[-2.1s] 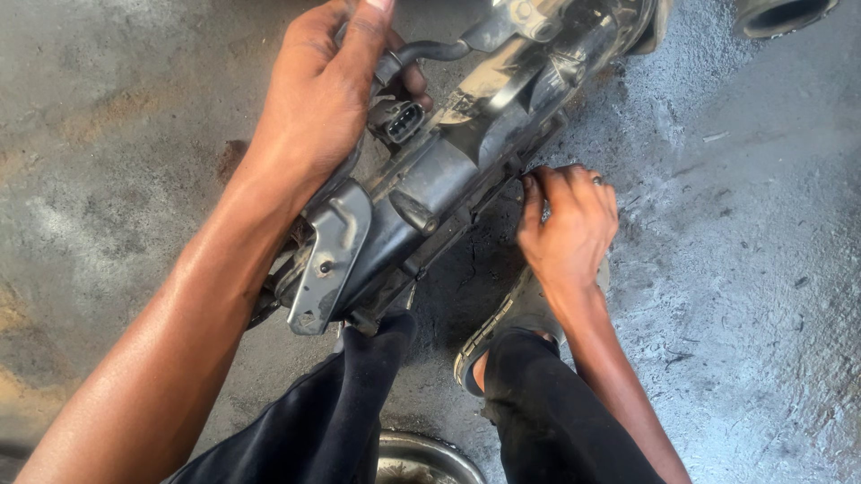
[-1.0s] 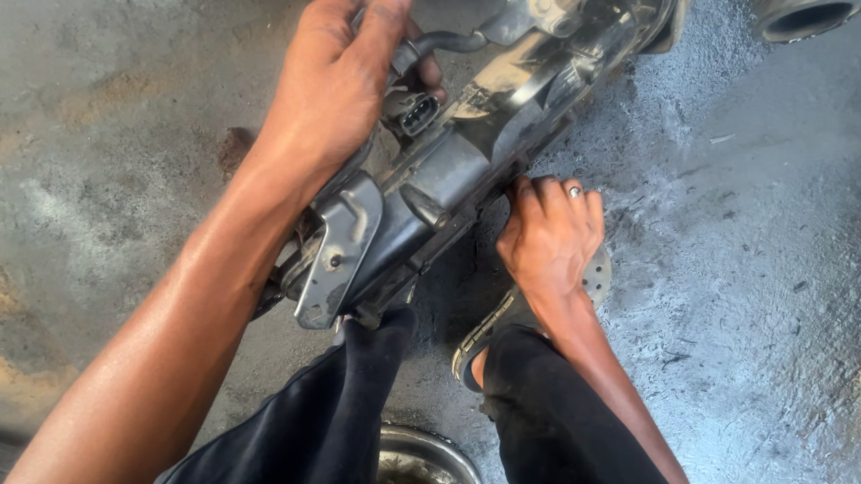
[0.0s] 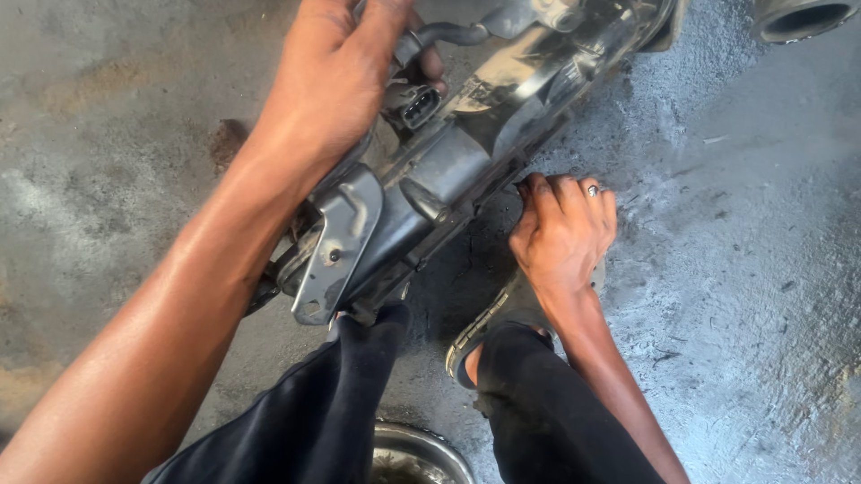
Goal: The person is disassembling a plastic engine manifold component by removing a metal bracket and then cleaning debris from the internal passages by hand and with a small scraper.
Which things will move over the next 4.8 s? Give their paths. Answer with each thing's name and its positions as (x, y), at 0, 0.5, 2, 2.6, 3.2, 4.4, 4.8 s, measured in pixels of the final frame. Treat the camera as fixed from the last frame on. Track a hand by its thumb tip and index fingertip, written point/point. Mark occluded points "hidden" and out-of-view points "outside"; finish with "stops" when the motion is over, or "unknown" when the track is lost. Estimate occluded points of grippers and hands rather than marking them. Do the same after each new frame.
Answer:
left hand: outside/(430, 27) outside/(432, 38) (409, 3)/(442, 32) outside/(450, 28) (409, 2)/(453, 27) outside/(445, 34) outside/(429, 38)
right hand: (535, 194)/(537, 177) (533, 194)/(531, 176) (537, 187)/(535, 164) (519, 199)/(517, 177) (534, 198)/(536, 179) (541, 194)/(521, 169) (540, 189)/(525, 168)

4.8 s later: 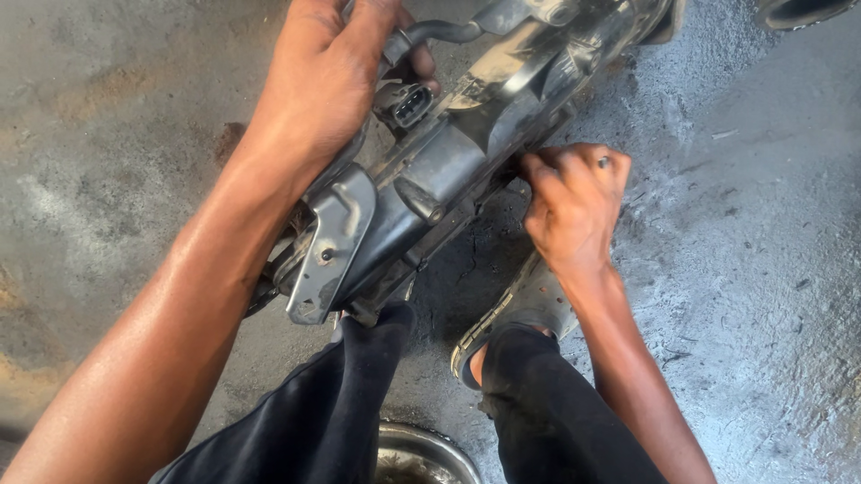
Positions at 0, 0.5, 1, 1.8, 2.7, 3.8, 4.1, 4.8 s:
black plastic intake manifold: (484, 114) (512, 119) (534, 132) (532, 133) (528, 129) (538, 150) (535, 153) (542, 141)
small flat metal scraper blade: hidden (495, 238) (491, 202) (499, 217) (499, 204) (541, 177) stops
left hand: outside/(415, 27) outside/(424, 32) outside/(446, 51) outside/(443, 47) outside/(445, 43) outside/(458, 58) outside/(451, 57) outside/(447, 54)
right hand: (543, 177)/(527, 155) (501, 199)/(505, 202) (510, 192)/(508, 196) (517, 179)/(508, 183) (521, 176)/(509, 176) (559, 166)/(553, 161) (550, 177)/(543, 175) (551, 168)/(543, 164)

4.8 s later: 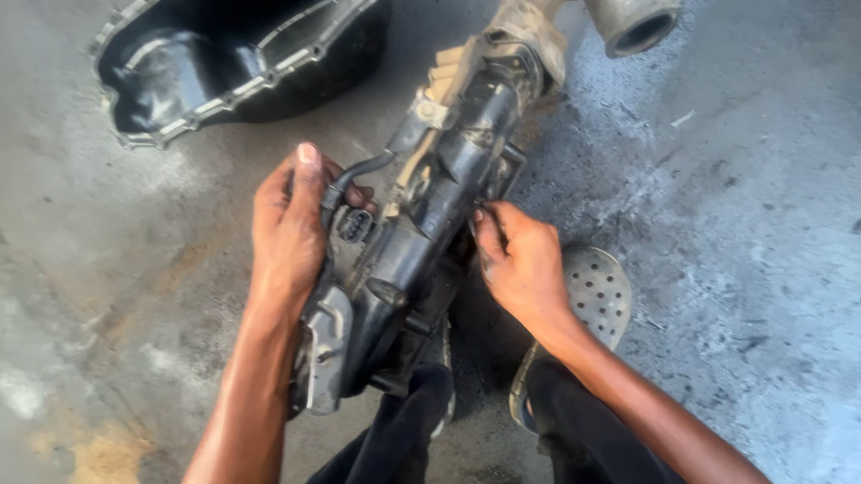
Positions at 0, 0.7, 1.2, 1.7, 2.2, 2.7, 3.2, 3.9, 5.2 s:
black plastic intake manifold: (430, 211) (424, 206) (438, 210) (438, 207) (447, 218) (438, 211) (443, 214) (430, 214) (424, 217)
small flat metal scraper blade: (475, 224) (476, 220) hidden hidden hidden hidden hidden hidden (490, 206)
left hand: (302, 147)/(335, 185) (302, 141)/(337, 182) (332, 148)/(361, 187) (319, 146)/(351, 189) (324, 151)/(357, 188) (325, 150)/(359, 192) (325, 154)/(356, 195) (316, 149)/(347, 187) (286, 146)/(318, 182)
right hand: (480, 216)/(479, 214) (484, 209)/(478, 208) (491, 235)/(493, 220) (484, 237)/(488, 230) (481, 233)/(482, 224) (493, 236)/(494, 218) (501, 235)/(494, 216) (518, 224)/(508, 206) (514, 228)/(504, 206)

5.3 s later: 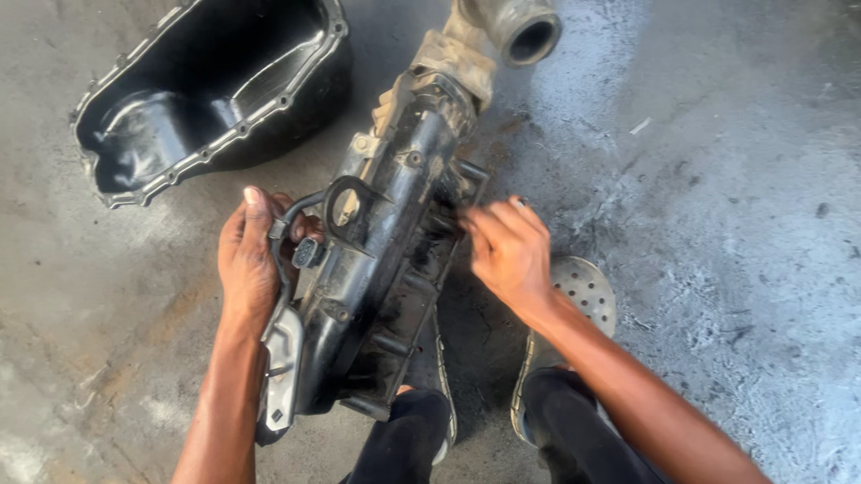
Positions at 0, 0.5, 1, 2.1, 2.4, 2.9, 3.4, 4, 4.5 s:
black plastic intake manifold: (383, 242) (383, 235) (389, 229) stops
small flat metal scraper blade: (449, 212) hidden hidden hidden hidden hidden hidden (450, 281) (446, 279)
left hand: (254, 187)/(290, 215) (250, 188)/(287, 219) (259, 185)/(301, 220) (269, 187)/(308, 220) (270, 191)/(309, 220) (263, 183)/(305, 211) (274, 187)/(310, 217) stops
right hand: (478, 229)/(470, 217) (466, 247)/(451, 217) (494, 259)/(469, 219) (480, 283)/(452, 253) (478, 280)/(449, 256) (467, 298)/(445, 271) (481, 285)/(457, 264) (477, 288)/(474, 276) (480, 295)/(473, 276)

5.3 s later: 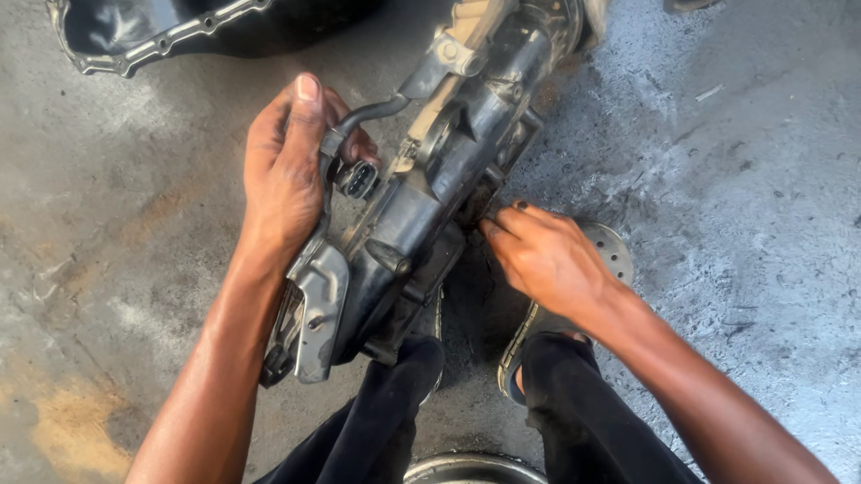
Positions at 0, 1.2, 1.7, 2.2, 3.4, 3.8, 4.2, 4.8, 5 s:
black plastic intake manifold: (437, 161) (438, 160) (441, 166) (444, 164) (417, 165) (429, 160) (427, 157) (416, 164) (429, 161)
left hand: (308, 81)/(346, 133) (313, 94)/(355, 140) (318, 94)/(355, 140) (325, 91)/(359, 136) (313, 86)/(354, 126) (332, 90)/(358, 109) (332, 74)/(373, 103) (315, 70)/(349, 100) (329, 79)/(358, 106)
right hand: (508, 242)/(487, 224) (506, 256)/(469, 237) (511, 255)/(482, 246) (474, 287)/(470, 282) (490, 280)/(484, 268) (483, 282)/(474, 264) (489, 283)/(472, 259) (476, 287)/(464, 276) (494, 286)/(494, 289)

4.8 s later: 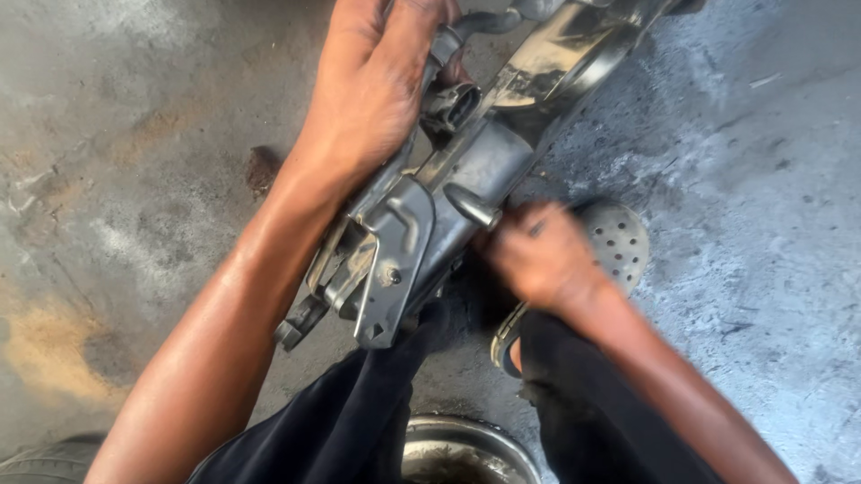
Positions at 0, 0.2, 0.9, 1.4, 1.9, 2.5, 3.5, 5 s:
black plastic intake manifold: (527, 105) (533, 106) (544, 103) (545, 102) (572, 126) (623, 179) (523, 195) (624, 174)
left hand: outside/(462, 14) outside/(461, 26) outside/(461, 20) outside/(460, 30) outside/(509, 64) (641, 208)/(609, 195) (502, 236)/(465, 264) (650, 106)/(580, 162)
right hand: (509, 258)/(500, 244) (522, 259)/(523, 262) (568, 252)/(564, 224) (543, 231)/(526, 202) (525, 236)/(528, 200) (744, 269)/(726, 253) (739, 167)/(723, 186) outside/(856, 214)

